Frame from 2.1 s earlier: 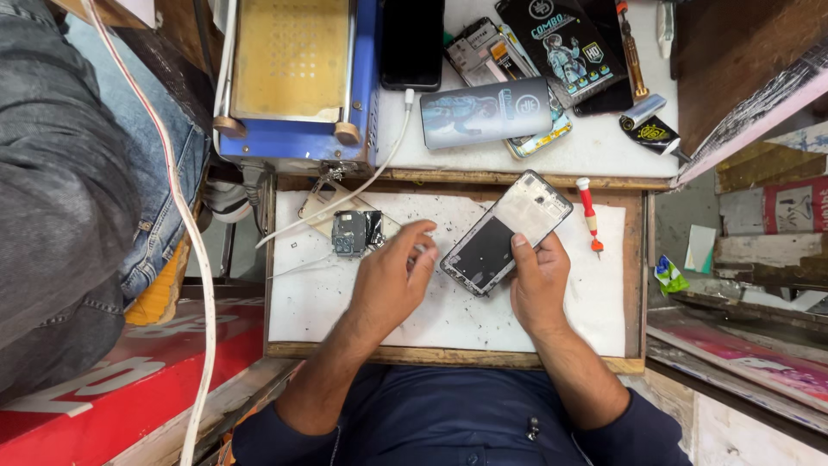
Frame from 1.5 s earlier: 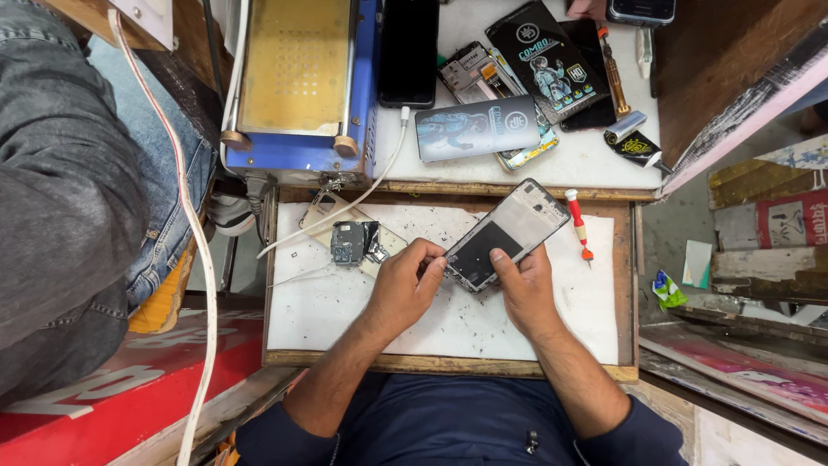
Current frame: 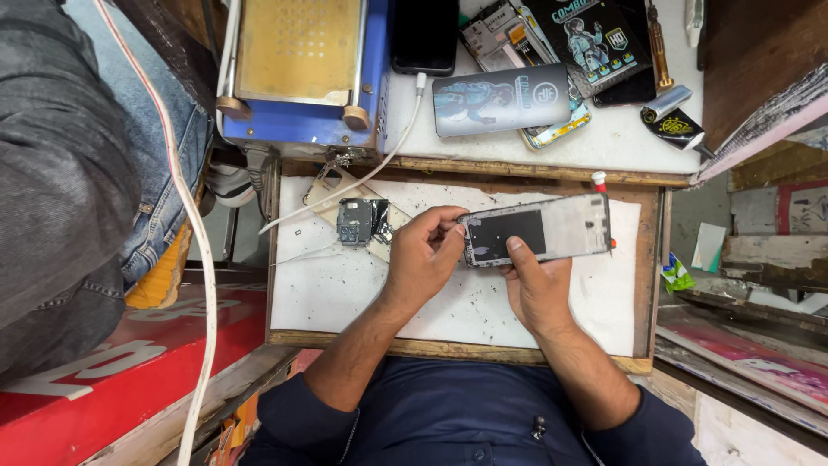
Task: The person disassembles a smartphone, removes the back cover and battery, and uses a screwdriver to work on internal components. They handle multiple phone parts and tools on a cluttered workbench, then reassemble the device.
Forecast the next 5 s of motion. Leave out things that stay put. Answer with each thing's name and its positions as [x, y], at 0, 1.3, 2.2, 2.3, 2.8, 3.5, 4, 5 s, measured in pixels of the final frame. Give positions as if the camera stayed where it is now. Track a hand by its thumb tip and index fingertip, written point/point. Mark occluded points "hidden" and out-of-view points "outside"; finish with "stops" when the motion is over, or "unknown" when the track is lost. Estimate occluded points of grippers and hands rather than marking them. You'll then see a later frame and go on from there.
smartphone chassis with battery: [534, 230] [519, 228] [522, 228] [523, 227] [529, 226] [543, 217] [525, 223] [476, 238]
left hand: [462, 228]/[468, 214] [447, 238]/[446, 237] [457, 240]/[454, 230] [458, 245]/[452, 234] [454, 239]/[459, 223] [468, 248]/[467, 222] [458, 234]/[459, 224] [456, 203]/[459, 177]
right hand: [513, 241]/[520, 218] [499, 246]/[508, 216] [497, 246]/[503, 224] [498, 245]/[504, 225] [502, 242]/[509, 221] [531, 228]/[532, 208] [535, 233]/[520, 212] [475, 263]/[470, 241]

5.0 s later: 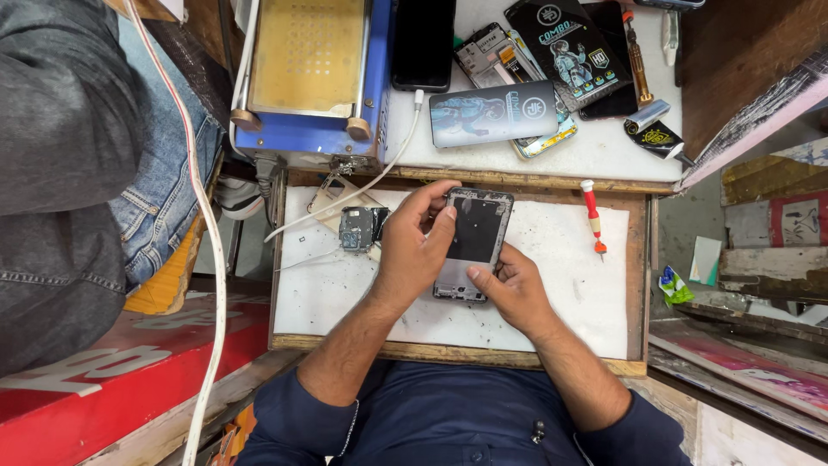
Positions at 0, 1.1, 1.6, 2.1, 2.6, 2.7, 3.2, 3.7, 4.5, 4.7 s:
smartphone chassis with battery: [472, 245] [483, 235] [478, 239] [473, 241] [480, 239] [481, 238] [481, 236] [480, 232] [480, 233] [493, 225]
left hand: [452, 209]/[455, 186] [462, 204]/[462, 204] [455, 205]/[456, 207] [456, 194]/[445, 217] [457, 199]/[454, 207] [457, 203]/[457, 203] [463, 209]/[451, 196] [441, 201]/[439, 190] [455, 199]/[455, 194] [473, 241]/[471, 233]
right hand: [473, 270]/[467, 249] [478, 264]/[476, 241] [475, 267]/[473, 244] [470, 267]/[467, 245] [473, 265]/[471, 242] [476, 263]/[474, 240] [477, 261]/[478, 246] [475, 259]/[476, 246] [473, 251]/[478, 245] [483, 242]/[482, 233]

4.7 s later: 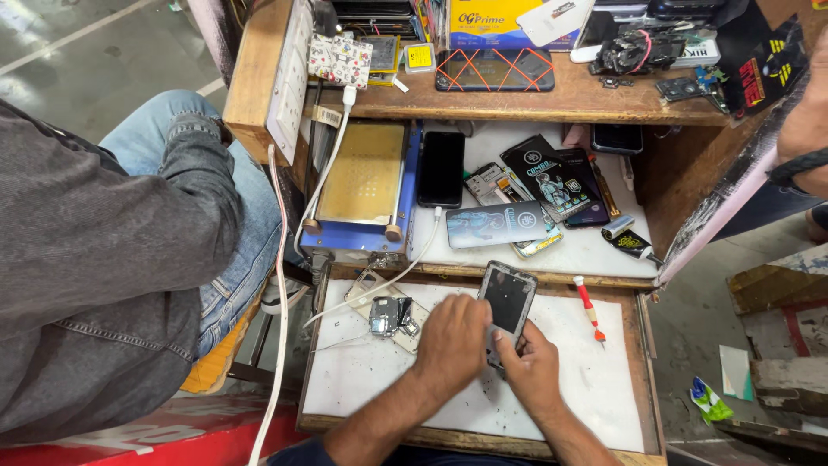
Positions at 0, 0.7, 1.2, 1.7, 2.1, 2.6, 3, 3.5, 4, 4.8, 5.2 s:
smartphone chassis with battery: [503, 315] [509, 325] [501, 327] [496, 337] [500, 348] [500, 349] [499, 338] [496, 348] [491, 360] [498, 346] [498, 347]
left hand: [485, 327]/[483, 320] [463, 315]/[453, 311] [483, 296]/[478, 290] [475, 308]/[476, 309] [482, 316]/[478, 317] [481, 334]/[485, 322] [478, 358]/[474, 345] [467, 365]/[470, 351] [466, 372]/[471, 357] [467, 352]/[472, 347] [468, 354]/[472, 351]
right hand: [496, 332]/[494, 324] [505, 343]/[504, 324] [496, 345]/[497, 326] [500, 340]/[489, 322] [501, 334]/[487, 322] [504, 333]/[485, 323] [499, 329]/[489, 320] [518, 358]/[518, 321] [511, 357]/[509, 349] [531, 344]/[528, 302] [531, 344]/[529, 310]

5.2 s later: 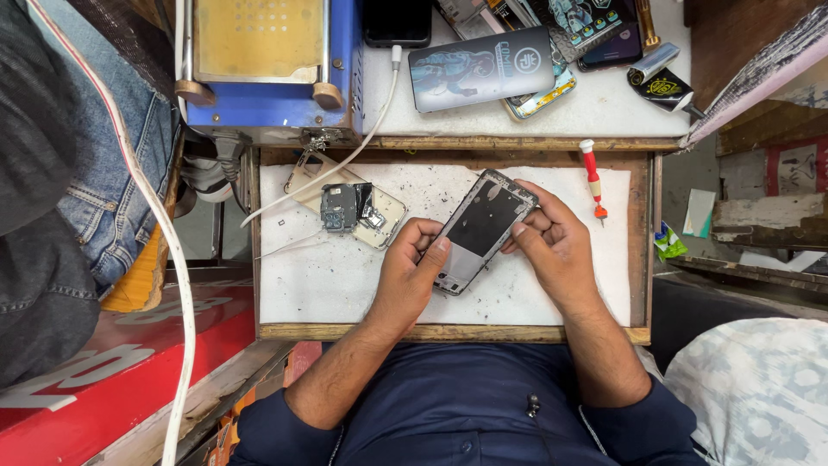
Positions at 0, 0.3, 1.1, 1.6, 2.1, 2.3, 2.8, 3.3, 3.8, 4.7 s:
left hand: [445, 243]/[450, 237] [447, 246]/[451, 239] [450, 251]/[451, 243] [450, 251]/[451, 243] [447, 250]/[448, 241] [448, 250]/[449, 241] [459, 260]/[454, 249] [444, 247]/[441, 241] [436, 243]/[437, 234] [461, 252]/[451, 237]
right hand: [517, 226]/[517, 186] [521, 217]/[515, 187] [528, 208]/[516, 192] [541, 201]/[515, 195] [515, 221]/[507, 192] [518, 219]/[535, 179] [527, 206]/[529, 200] [482, 298]/[484, 293] [499, 244]/[492, 225] [488, 250]/[487, 225]

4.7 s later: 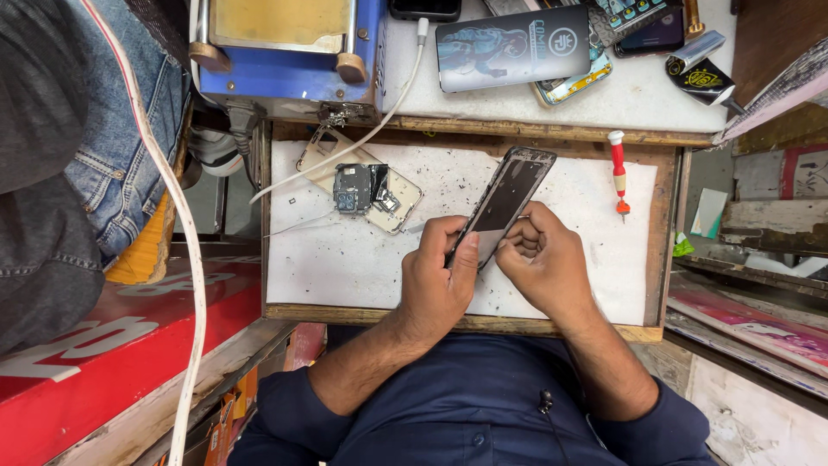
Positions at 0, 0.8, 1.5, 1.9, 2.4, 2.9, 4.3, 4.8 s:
smartphone chassis with battery: [499, 210] [529, 206] [548, 200] [558, 221] [556, 220] [585, 201] [585, 206] [582, 214]
replacement screen with printed film: [514, 49] [514, 49] [522, 31] [472, 173] [493, 197] [478, 178] [560, 193] [566, 192]
left hand: [475, 241]/[466, 226] [500, 219]/[503, 208] [480, 58]/[492, 22] [443, 186]/[464, 174] [454, 269]/[463, 194] [457, 240]/[451, 193] [489, 245]/[494, 217] [492, 237]/[508, 209]
right hand: [501, 241]/[502, 215] [559, 201]/[519, 167] [611, 179]/[547, 147] [636, 198]/[546, 166] [626, 195]/[545, 162] [662, 184]/[591, 145] [662, 209]/[594, 151] [635, 225]/[585, 155]

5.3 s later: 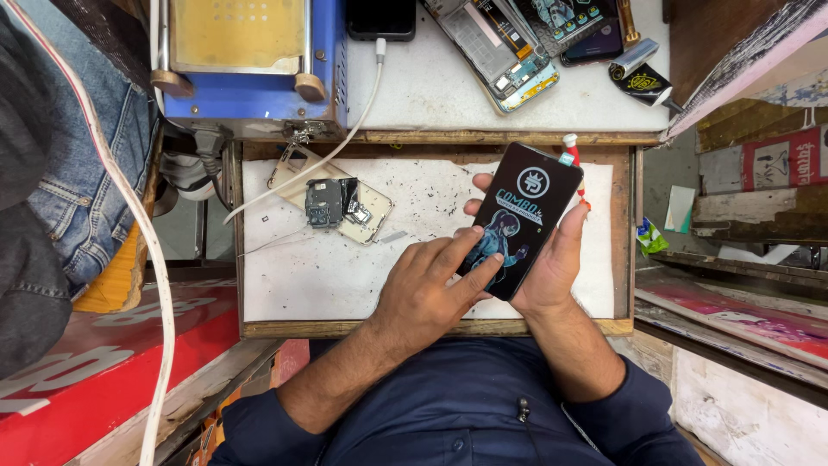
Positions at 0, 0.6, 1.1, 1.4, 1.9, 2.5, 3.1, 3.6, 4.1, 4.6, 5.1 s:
smartphone chassis with battery: [523, 223] [517, 236] [493, 257] [489, 255] [472, 235] [472, 242] [470, 246] [469, 251] [473, 247] [474, 245] [479, 233]
left hand: [492, 302]/[501, 257] [502, 317]/[503, 269] [444, 240]/[455, 234] [458, 240]/[482, 245] [438, 201]/[440, 181] [445, 203]/[446, 186] [449, 205]/[451, 187] [448, 209]/[448, 198] [447, 207]/[453, 189] [453, 197]/[457, 184] [451, 261]/[441, 214]
right hand: [593, 208]/[513, 164] [549, 223]/[493, 194] [619, 242]/[560, 157] [498, 202]/[452, 164] [481, 205]/[471, 169] [484, 206]/[474, 181] [477, 210]/[466, 189] [474, 210]/[462, 197] [483, 202]/[467, 189] [492, 197]/[471, 186] [512, 174]/[486, 166]

